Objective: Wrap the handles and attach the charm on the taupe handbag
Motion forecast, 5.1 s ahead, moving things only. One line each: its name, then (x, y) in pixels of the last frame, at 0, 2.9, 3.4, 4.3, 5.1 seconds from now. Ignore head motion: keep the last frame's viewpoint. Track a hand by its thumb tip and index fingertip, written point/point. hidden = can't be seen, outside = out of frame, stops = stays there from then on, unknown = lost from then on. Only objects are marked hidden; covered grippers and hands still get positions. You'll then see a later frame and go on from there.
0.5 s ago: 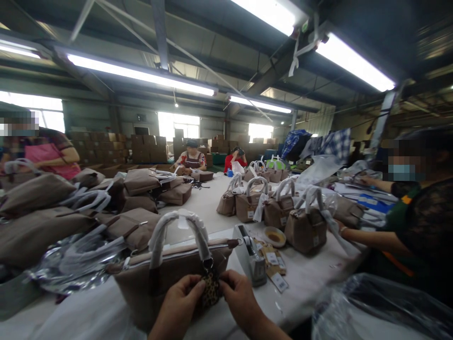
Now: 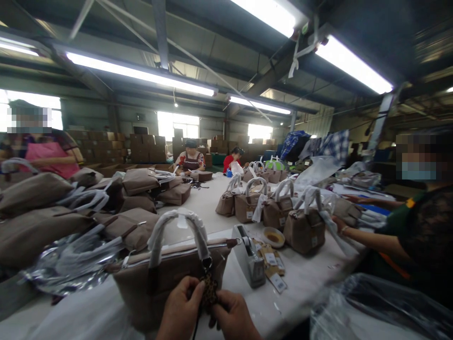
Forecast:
leopard-print bag charm: (209, 293) hidden hidden (212, 286) (214, 282)
white wrapping sheet: hidden hidden (382, 332) (238, 291) (236, 276)

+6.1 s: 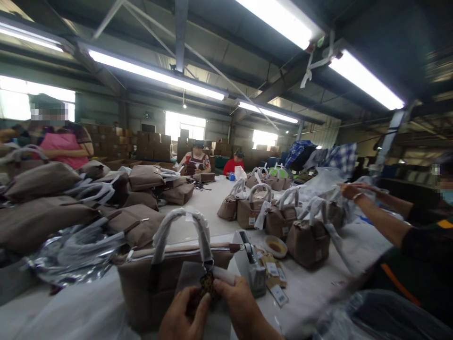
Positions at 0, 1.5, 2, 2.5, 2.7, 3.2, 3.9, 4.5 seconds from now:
white wrapping sheet: (202, 288) (197, 292) (205, 294) (208, 295) (210, 298) (210, 296) (204, 293) (201, 294)
left hand: (207, 293)/(204, 294) (194, 301)/(190, 310) (202, 281)/(203, 304) (210, 286)/(215, 294) (211, 288)/(214, 299) (208, 290)/(211, 300) (206, 296)/(211, 293) (204, 294)/(207, 304)
right hand: (211, 282)/(206, 279) (206, 290)/(203, 284) (207, 290)/(207, 290) (206, 289)/(206, 290) (214, 287)/(212, 291) (216, 290)/(218, 302) (211, 310)/(203, 305) (210, 286)/(205, 292)

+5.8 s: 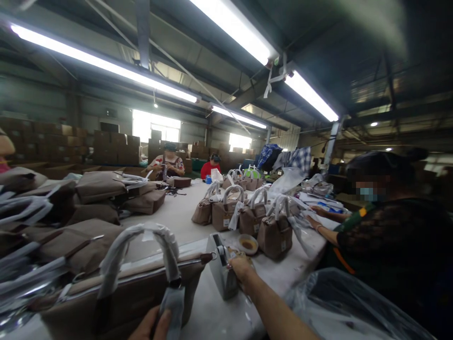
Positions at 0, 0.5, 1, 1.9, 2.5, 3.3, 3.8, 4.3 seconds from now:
white wrapping sheet: hidden hidden (172, 313) (172, 314) (172, 313) (172, 324) (171, 330) outside
piece of clear tape: hidden (232, 273) (180, 315) (170, 307) hidden hidden hidden hidden
right hand: (224, 253)/(227, 264) (231, 280)/(230, 286) (184, 319)/(183, 335) (172, 310)/(170, 324) (169, 310)/(168, 327) (178, 307)/(186, 308) (174, 308)/(177, 315) (174, 309)/(178, 316)

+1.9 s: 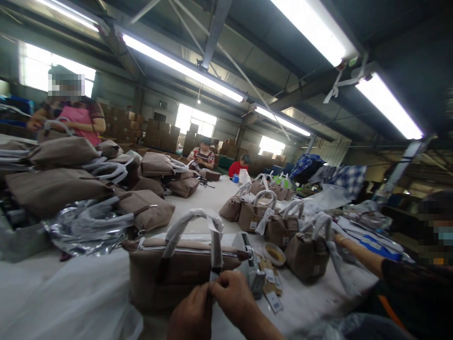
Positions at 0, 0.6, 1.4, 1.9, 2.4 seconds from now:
white wrapping sheet: (213, 288) (214, 287) (213, 296) (213, 300) (210, 315)
left hand: (209, 296)/(213, 286) (207, 292)/(213, 287) (213, 286)/(216, 285) (215, 281)/(215, 282) (208, 331)/(213, 336)
right hand: (214, 284)/(212, 295) (213, 283)/(211, 297) (219, 284)/(225, 287) (218, 283)/(218, 291) (217, 284)/(217, 292)

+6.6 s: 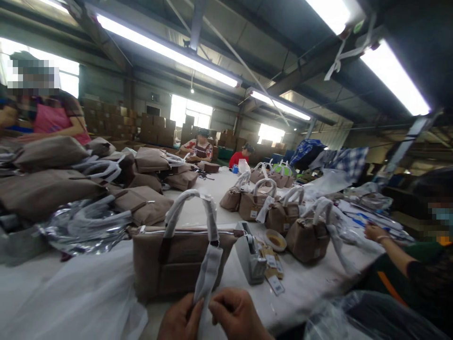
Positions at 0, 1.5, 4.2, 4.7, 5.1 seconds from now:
white wrapping sheet: hidden (204, 282) (223, 259) stops
piece of clear tape: (210, 304) (199, 298) hidden hidden hidden
brown paper hang tag: (274, 282) (274, 282) (277, 274) (280, 262) (277, 265)
right hand: (213, 304)/(212, 320) (205, 302)/(202, 304) (276, 283)/(278, 273) (281, 267)/(280, 267) (275, 280)/(269, 266)

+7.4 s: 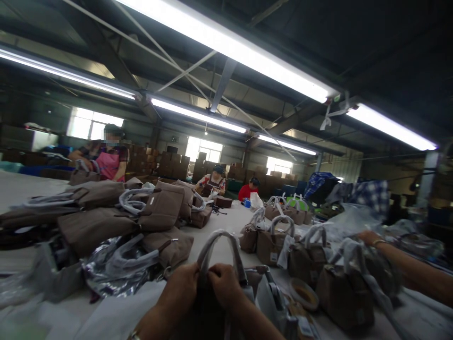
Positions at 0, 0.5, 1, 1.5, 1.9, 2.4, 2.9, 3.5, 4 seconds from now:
brown paper hang tag: (226, 327) outside outside outside outside outside (210, 338) (211, 339) (210, 334)
left hand: (199, 272)/(205, 280) (199, 306)/(195, 321) (208, 320)/(205, 327) (199, 313)/(202, 320) (204, 303)/(206, 309) (202, 300)/(206, 302) (202, 300)/(208, 315) stops
right hand: (210, 273)/(203, 276) (207, 301)/(203, 303) (209, 301)/(205, 314) (215, 317)/(211, 311) (217, 297)/(213, 310) (212, 292)/(210, 304) (210, 292)/(208, 303) (210, 292)/(211, 305) (211, 294)/(211, 307)

